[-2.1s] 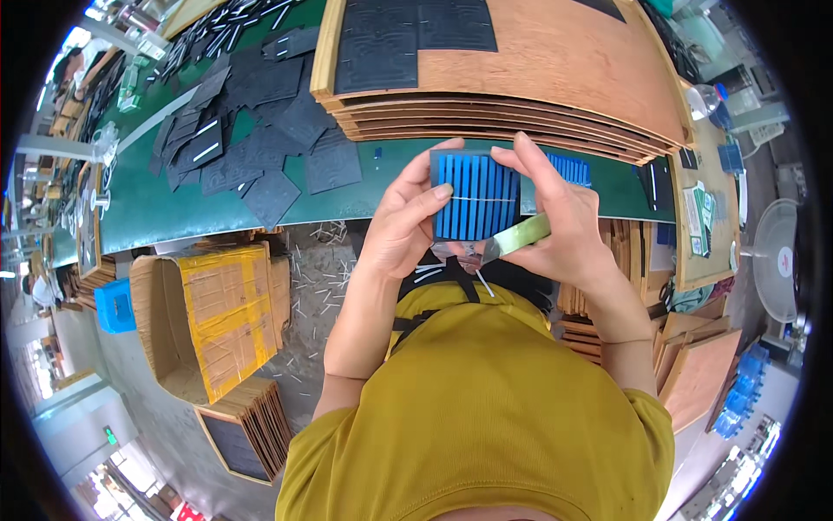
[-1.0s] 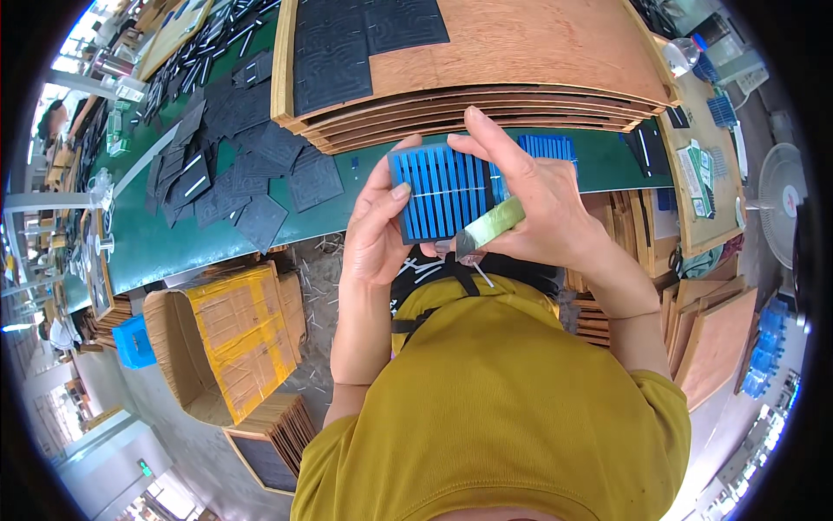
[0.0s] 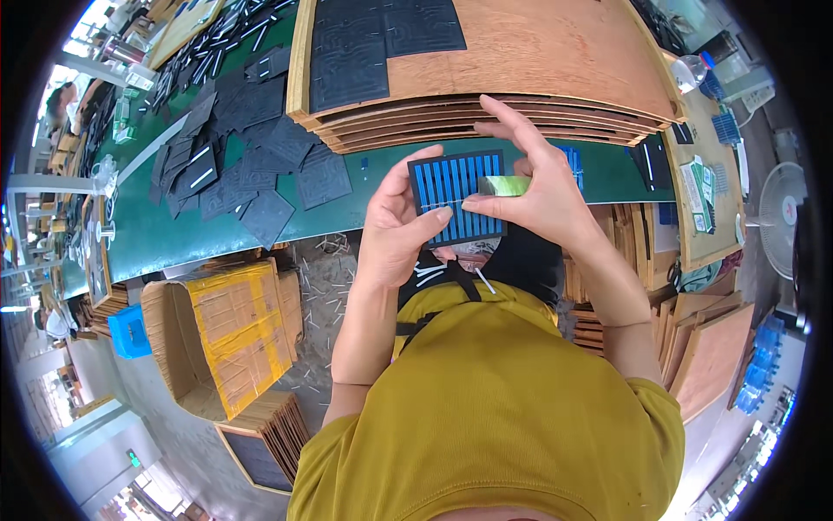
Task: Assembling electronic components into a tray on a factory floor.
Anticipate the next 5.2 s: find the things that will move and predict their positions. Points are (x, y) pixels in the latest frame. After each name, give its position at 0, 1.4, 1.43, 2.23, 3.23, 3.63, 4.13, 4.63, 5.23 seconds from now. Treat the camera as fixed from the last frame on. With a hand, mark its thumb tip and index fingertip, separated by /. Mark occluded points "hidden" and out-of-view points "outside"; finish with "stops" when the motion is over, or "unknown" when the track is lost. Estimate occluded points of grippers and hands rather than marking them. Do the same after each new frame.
green-handled blade tool: (502, 186) (508, 191) (505, 199) (467, 69) (572, 159) (542, 175) (506, 178) (499, 247) (509, 198)
black panel with blue solar cells: (458, 198) (466, 208) (472, 216) (423, 66) (429, 70) stops
black backing board: (324, 181) (324, 181) (324, 181) (331, 176) hidden hidden (317, 286) stops
black backing board: (267, 218) (267, 218) (267, 218) (267, 218) (267, 218) (273, 236) (479, 232) (407, 182) (404, 191)
left hand: (453, 214)/(434, 152) (435, 222)/(427, 218) (436, 226)/(428, 221) (368, 217)/(335, 190) (290, 253)/(254, 251) (273, 254)/(262, 245) (452, 212)/(473, 217) (373, 180)/(396, 174) (364, 191)/(374, 157)
right hand: (472, 206)/(487, 101) (509, 217)/(480, 207) (508, 228)/(476, 212) (467, 92)/(444, 47) (543, 154)/(538, 153) (515, 190)/(518, 163) (477, 198)/(515, 171) (493, 276)/(504, 236) (500, 222)/(483, 151)

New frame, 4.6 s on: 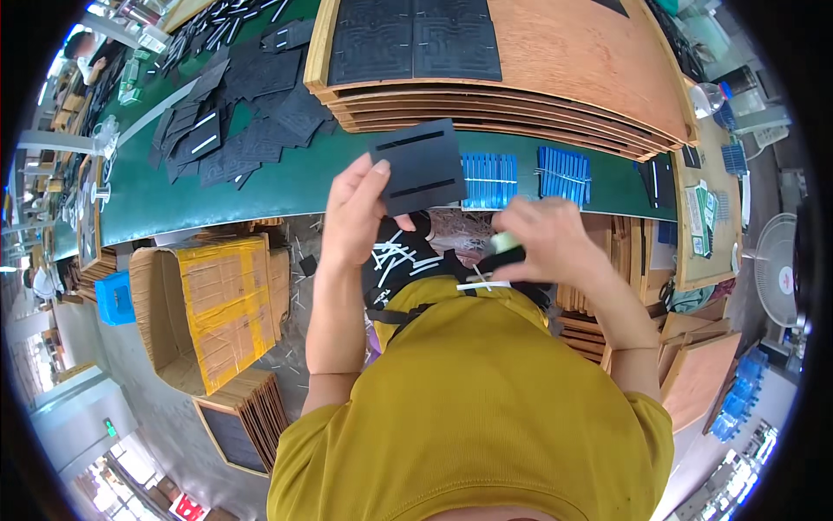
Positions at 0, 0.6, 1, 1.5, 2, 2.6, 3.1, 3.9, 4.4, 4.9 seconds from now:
green-handled blade tool: (502, 244) (517, 196) (530, 207) (519, 220) (523, 226) (518, 239) (522, 236) (518, 231) (519, 234) (533, 180)
black backing board: (418, 167) (412, 176) (415, 173) (468, 186) (475, 188) (475, 191) (474, 191) (471, 189) (473, 193) (486, 192)
blue solar cell string: (489, 181) (486, 180) (487, 181) (471, 188) (475, 190) (489, 190) (486, 192) (479, 186) (480, 191) (491, 191)
left hand: (384, 161)/(408, 158) (373, 171)/(386, 139) (367, 159)/(391, 134) (402, 149)/(448, 138) (427, 161)/(456, 141) (441, 176)/(454, 138) (451, 198)/(450, 137) (445, 194)/(450, 136) (445, 197)/(449, 139) (474, 213)/(464, 142)
right hand: (493, 273)/(509, 233) (504, 219)/(496, 146) (509, 221)/(510, 151) (489, 230)/(506, 156) (488, 232)/(511, 153) (488, 238)/(518, 126) (487, 240)/(523, 117) (486, 238)/(518, 115) (486, 244)/(516, 122) (498, 189)/(524, 94)

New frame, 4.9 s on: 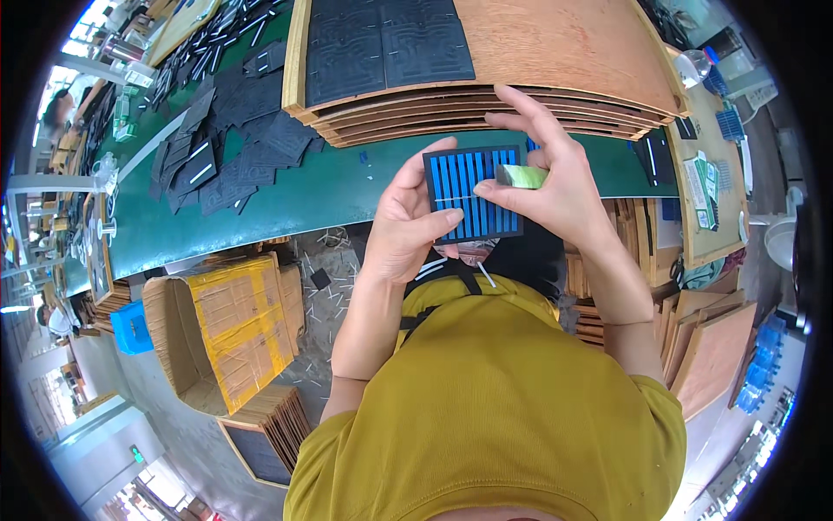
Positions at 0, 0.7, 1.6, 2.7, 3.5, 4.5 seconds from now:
green-handled blade tool: (519, 176) (555, 144) hidden outside outside (512, 217)
black backing board: (474, 194) (455, 188) (476, 196) outside stops
blue solar cell string: (474, 194) (455, 188) (474, 196) hidden hidden hidden
black backing board: hidden hidden hidden (241, 126) (207, 170) (395, 173)
left hand: (463, 216)/(448, 145) (446, 210)/(421, 147) (443, 198)/(430, 195) (271, 127)/(254, 116) (200, 185)/(212, 191) (359, 173)/(383, 167)
right hand: (486, 189)/(500, 90) (512, 153)/(523, 110) (508, 196)/(482, 197) outside outside (495, 241)/(501, 193)

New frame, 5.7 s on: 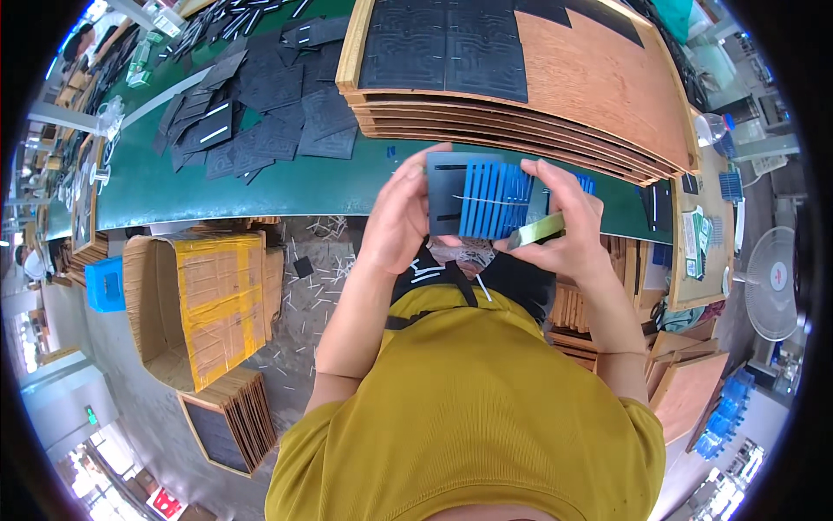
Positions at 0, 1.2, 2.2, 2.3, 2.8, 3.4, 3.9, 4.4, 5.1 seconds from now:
green-handled blade tool: (536, 231) (531, 241) (532, 238) (533, 237) (535, 239) (536, 187) (584, 179) (577, 198) (636, 151)
black backing board: (466, 195) (495, 202) (494, 200) (494, 200) (496, 202) (504, 200) (489, 196) (512, 193) (609, 123)
blue solar cell string: (496, 201) (490, 202) (489, 199) (490, 199) (491, 200) (499, 201) (490, 195) (515, 190) hidden
left hand: (415, 164)/(443, 144) (453, 186)/(467, 153) (450, 184)/(463, 148) (450, 184)/(463, 148) (451, 187)/(468, 149) (488, 217)/(475, 149) (474, 204)/(460, 150) (482, 198)/(447, 157) (330, 117)/(326, 121)
right hand: (501, 241)/(534, 162) (491, 249)/(543, 146) (487, 246)/(556, 138) (488, 247)/(554, 138) (494, 250)/(556, 139) (499, 202)/(533, 115) (552, 182)/(565, 148) (541, 193)/(555, 208) (614, 180)/(604, 126)

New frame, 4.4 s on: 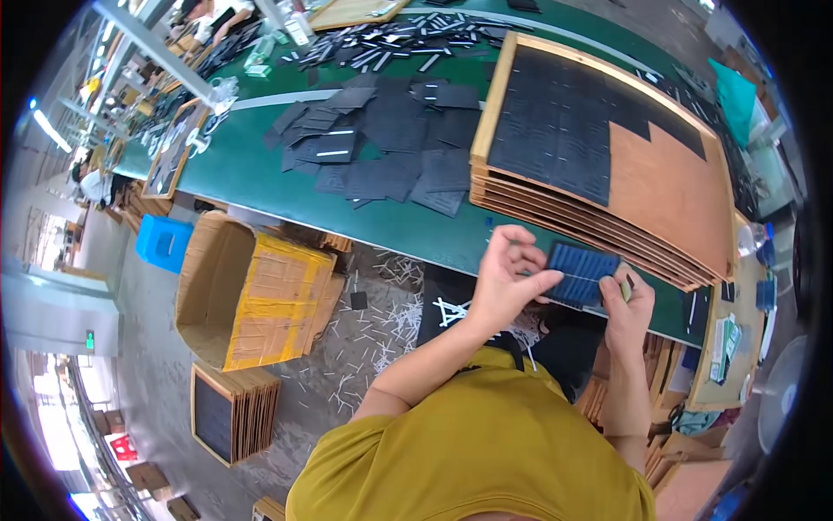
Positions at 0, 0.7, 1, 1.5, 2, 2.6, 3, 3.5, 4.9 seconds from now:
green-handled blade tool: (626, 289) (678, 254) (674, 161) (666, 139) (652, 192) (614, 281) (573, 314) (583, 302) (579, 312)
black backing board: (581, 275) (658, 231) (669, 147) (659, 136) (664, 144) stops
black backing board: hidden hidden (381, 143) (358, 146) (418, 209) (578, 318) (557, 285) (526, 259) (554, 276)
left hand: (554, 276)/(534, 237) (444, 177)/(438, 180) (416, 145)/(383, 128) (359, 136)/(354, 135) (407, 213)/(407, 199) (566, 298)/(580, 297) (542, 270)/(541, 276) (507, 246)/(517, 220) (526, 238)/(548, 232)
right hand: (599, 281)/(607, 295) (657, 277)/(657, 231) (666, 175)/(671, 146) (662, 158)/(659, 126) (684, 143)/(684, 127) (583, 285)/(619, 281) (552, 330)/(589, 314) (566, 312)/(580, 268) (554, 316)/(583, 266)

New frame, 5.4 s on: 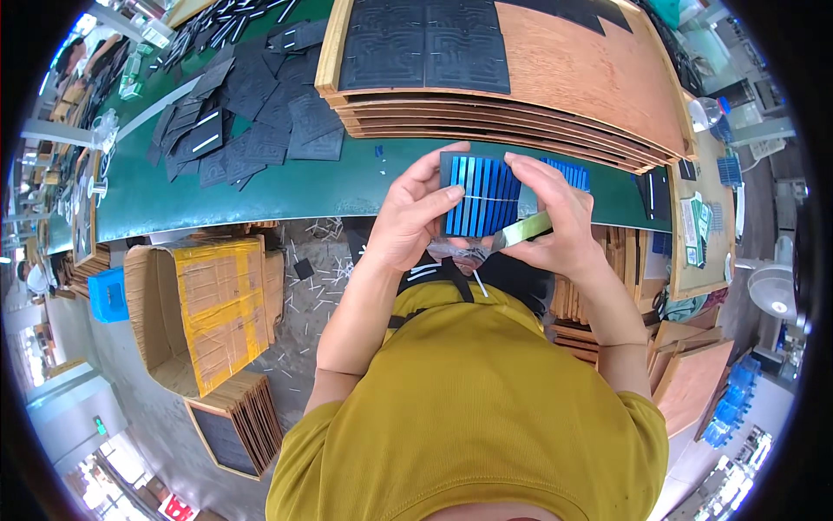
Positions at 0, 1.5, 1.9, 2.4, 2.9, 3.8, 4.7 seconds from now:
green-handled blade tool: (522, 232) (526, 193) (528, 189) (573, 179) (549, 184) (636, 44) (549, 150)
black backing board: (478, 194) (490, 204) (491, 203) (473, 189) (480, 184) (623, 33) (631, 30)
black backing board: (314, 120) (314, 120) (314, 120) (314, 120) (314, 120) (313, 126) (452, 208)
left hand: (457, 183)/(460, 146) (486, 224)/(473, 154) (483, 216)/(473, 154) (461, 198)/(450, 143) (448, 185)/(436, 181) (310, 145)/(303, 111) (415, 195)/(425, 199)
right hand: (487, 238)/(512, 165) (498, 206)/(518, 113) (492, 204)/(521, 116) (530, 181)/(546, 152) (509, 185)/(530, 200) (632, 62)/(626, 29) (536, 143)/(566, 129)

